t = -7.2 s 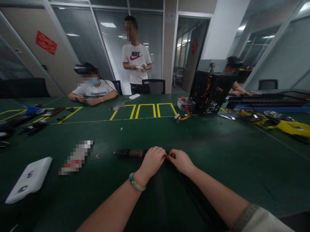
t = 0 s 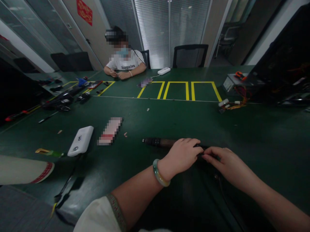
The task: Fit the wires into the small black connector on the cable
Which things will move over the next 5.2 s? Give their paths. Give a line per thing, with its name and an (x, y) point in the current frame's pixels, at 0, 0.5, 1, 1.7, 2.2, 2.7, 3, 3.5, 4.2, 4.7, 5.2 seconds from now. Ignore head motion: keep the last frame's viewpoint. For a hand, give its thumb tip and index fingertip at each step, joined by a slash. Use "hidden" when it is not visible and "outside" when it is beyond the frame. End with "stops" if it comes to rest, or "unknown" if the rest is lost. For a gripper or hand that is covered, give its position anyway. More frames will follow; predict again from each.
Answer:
left hand: (199, 156)/(202, 153) (196, 153)/(203, 150) (199, 152)/(201, 150) (202, 152)/(201, 149) (203, 154)/(201, 152) stops
right hand: (204, 156)/(203, 159) (210, 155)/(208, 154) (209, 156)/(209, 157) (209, 153)/(207, 153) (207, 155)/(206, 154) (208, 155)/(206, 155) (208, 154)/(206, 154) (209, 155)/(206, 156) (208, 153)/(206, 150) stops

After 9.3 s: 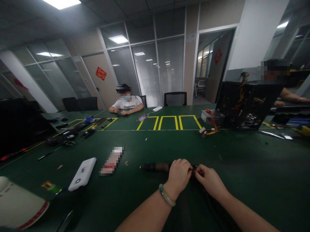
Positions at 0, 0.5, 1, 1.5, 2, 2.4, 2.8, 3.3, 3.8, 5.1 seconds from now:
right hand: (195, 171)/(196, 176) (195, 171)/(196, 175) (195, 170)/(196, 175) (195, 170)/(196, 174) (196, 170)/(196, 174) (196, 170)/(196, 173) (196, 170)/(196, 174) (196, 170)/(196, 174) (196, 170)/(196, 174) (225, 150)/(238, 143)

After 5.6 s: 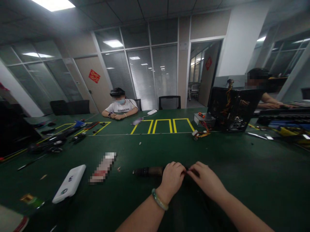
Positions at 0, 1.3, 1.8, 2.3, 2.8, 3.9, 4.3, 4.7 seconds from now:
right hand: (192, 170)/(191, 170) (190, 174)/(190, 177) stops

